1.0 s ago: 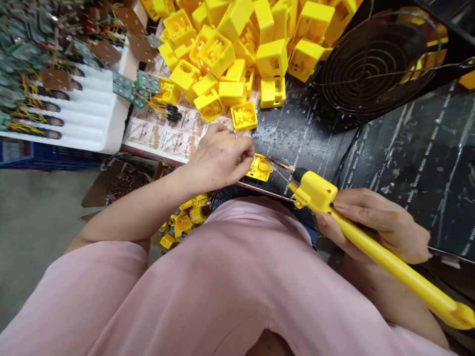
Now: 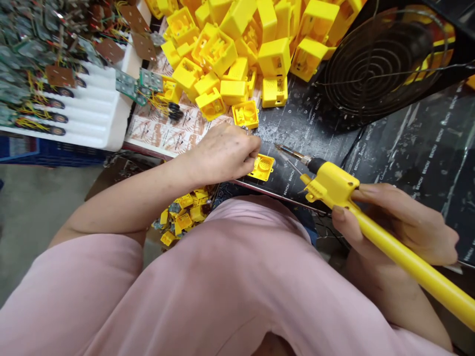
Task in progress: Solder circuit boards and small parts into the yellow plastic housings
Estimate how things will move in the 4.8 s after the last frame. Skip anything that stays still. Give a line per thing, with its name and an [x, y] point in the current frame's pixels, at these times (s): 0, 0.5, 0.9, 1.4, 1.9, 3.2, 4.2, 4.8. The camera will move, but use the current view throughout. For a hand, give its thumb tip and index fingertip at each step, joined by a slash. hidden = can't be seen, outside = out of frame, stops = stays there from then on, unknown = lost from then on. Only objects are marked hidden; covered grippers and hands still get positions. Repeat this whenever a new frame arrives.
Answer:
yellow soldering gun: [352, 208] [364, 204] [372, 188] [294, 151] [309, 155] [278, 144] [322, 178] [322, 181]
yellow plastic housing: [261, 167] [221, 186] hidden hidden hidden hidden hidden hidden
yellow plastic housing: [246, 115] [246, 115] [264, 138] [266, 162] [280, 166] [272, 163] [285, 162] [285, 162]
yellow plastic housing: [212, 105] [212, 105] [212, 105] [223, 128] [246, 148] [251, 157] stops
green circuit board with wires: [151, 81] [151, 81] [151, 81] [151, 81] [151, 81] [174, 80] [188, 117] [189, 121]
left hand: [246, 155]/[245, 158] [225, 187]/[244, 181] [251, 146]/[251, 142] [217, 121]/[225, 107] [230, 153]/[244, 145] [209, 165]/[206, 179] [209, 149]/[212, 151] [214, 149]/[218, 148]
right hand: [326, 202]/[355, 191] [342, 197]/[387, 183] [328, 193]/[341, 163] [263, 174]/[266, 158] [275, 175]/[278, 155] [251, 173]/[251, 150] [290, 180]/[292, 186] [289, 183]/[292, 189]

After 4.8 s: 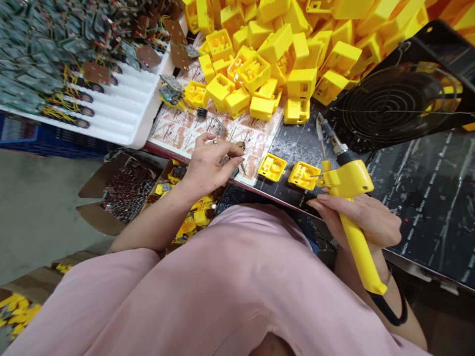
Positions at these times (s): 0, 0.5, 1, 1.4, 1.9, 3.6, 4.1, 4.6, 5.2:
yellow soldering gun: [346, 196] [413, 215] [342, 215] [331, 215] [349, 215] hidden hidden [336, 169] [311, 146]
yellow plastic housing: [304, 176] [304, 176] [304, 176] [304, 176] [304, 176] [304, 176] [304, 176] [303, 175] [278, 160]
yellow plastic housing: [272, 167] [272, 167] [273, 168] [275, 168] [274, 168] [277, 170] [266, 188] stops
green circuit board with wires: [218, 129] [221, 127] [223, 125] [224, 125] [221, 126] [220, 129] [243, 169] [247, 169] [243, 173]
left hand: [238, 156]/[240, 156] [256, 158]/[256, 163] [261, 155]/[260, 162] [266, 152]/[259, 165] [265, 152]/[260, 166] [262, 168]/[257, 169] [257, 142]/[254, 143] [227, 129]/[227, 138] [234, 153]/[239, 157]
right hand: [310, 195]/[315, 201] [455, 254]/[429, 187] [320, 211]/[348, 198] [307, 209]/[324, 215] [332, 209]/[345, 219] unknown

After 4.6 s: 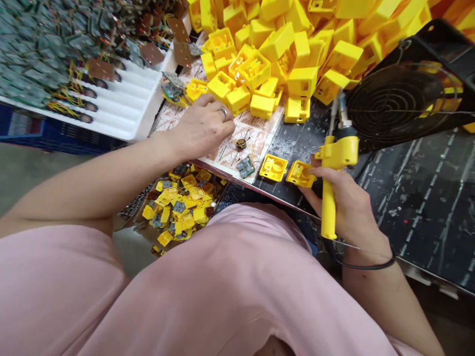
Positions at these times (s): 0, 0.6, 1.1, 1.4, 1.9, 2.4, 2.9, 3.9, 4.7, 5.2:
yellow soldering gun: [334, 168] [309, 144] [357, 177] [399, 205] [355, 207] [336, 202] hidden [362, 208] [337, 206] [375, 205]
yellow plastic housing: [301, 174] [276, 158] stops
green circuit board with wires: [246, 167] [242, 171] [241, 172] [240, 176] [239, 177] [239, 176] [239, 175] hidden [239, 181] [240, 182]
left hand: [227, 127]/[227, 136] [233, 150]/[238, 154] [243, 152]/[243, 155] [259, 154]/[260, 157] [263, 153]/[263, 156] [269, 147]/[265, 151] [271, 147]/[266, 151] [266, 152]/[265, 159] stops
right hand: [304, 186]/[312, 174] [279, 174]/[283, 152] unknown

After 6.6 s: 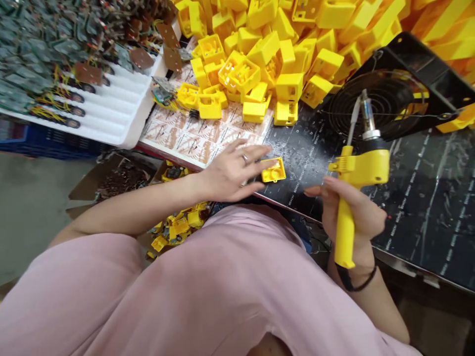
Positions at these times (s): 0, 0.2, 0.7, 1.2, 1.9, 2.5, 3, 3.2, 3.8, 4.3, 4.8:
yellow soldering gun: [354, 183] [330, 173] [312, 169] [327, 174] [295, 172] [298, 166] [297, 165] [297, 167] [325, 194] [355, 223] [316, 221]
yellow plastic housing: [272, 170] [274, 171] [290, 178] [298, 181] hidden hidden [282, 178] [281, 181] [288, 181] stops
yellow plastic housing: [255, 111] [255, 111] [253, 160] [269, 173] [266, 175] [268, 170] [269, 169] [266, 170] stops
yellow plastic housing: [189, 96] [189, 96] [189, 96] [189, 96] [189, 96] [189, 96] [185, 96] [189, 105] [201, 132] stops
left hand: [261, 179]/[274, 159] [247, 132]/[260, 106] [250, 170]/[259, 156] [255, 178]/[285, 168] [197, 113]/[204, 95] [176, 93]/[191, 91] [183, 81]/[180, 85] [213, 104]/[214, 108] [242, 156]/[241, 161] [249, 168]/[249, 172] [249, 168]/[246, 170]
right hand: [308, 194]/[313, 182] [283, 191]/[300, 174] [282, 189]/[287, 170] [290, 190]/[302, 169] [266, 186]/[270, 169] [268, 179]/[273, 163] [270, 178]/[275, 158] [266, 180]/[270, 159] unknown

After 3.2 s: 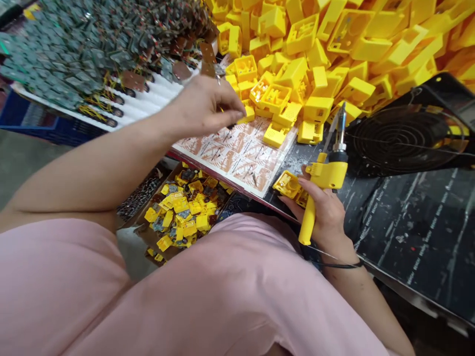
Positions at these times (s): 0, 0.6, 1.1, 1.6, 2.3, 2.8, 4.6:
yellow soldering gun: [322, 186] [351, 217] [385, 252] [340, 244] [373, 246] [369, 242] [378, 208]
yellow plastic housing: [220, 116] [225, 139] stops
green circuit board with wires: hidden hidden hidden hidden hidden [273, 195] [258, 191]
left hand: [246, 118]/[243, 120] [263, 168]/[260, 172] [269, 180]/[267, 184] [270, 180]/[264, 181] [271, 181]/[266, 180] [272, 175]/[268, 179] [248, 130]/[255, 132]

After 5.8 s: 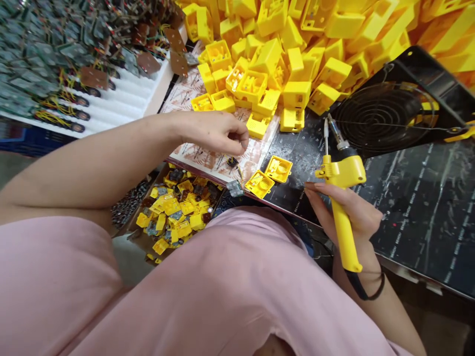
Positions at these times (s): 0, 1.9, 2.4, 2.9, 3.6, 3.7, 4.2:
yellow soldering gun: [341, 188] [395, 213] [400, 216] [350, 215] [343, 225] [339, 224] [335, 222]
green circuit board with wires: [235, 188] [242, 186] [248, 189] hidden hidden hidden hidden
left hand: [238, 147]/[236, 146] [255, 167]/[253, 170] [265, 159]/[262, 163] [268, 159]/[266, 163] [265, 166]/[261, 170] stops
right hand: [306, 190]/[311, 186] [389, 213]/[417, 187] [417, 208]/[409, 189] [327, 210]/[356, 193] [325, 220]/[334, 227] [321, 222]/[329, 228] [314, 223]/[327, 227]

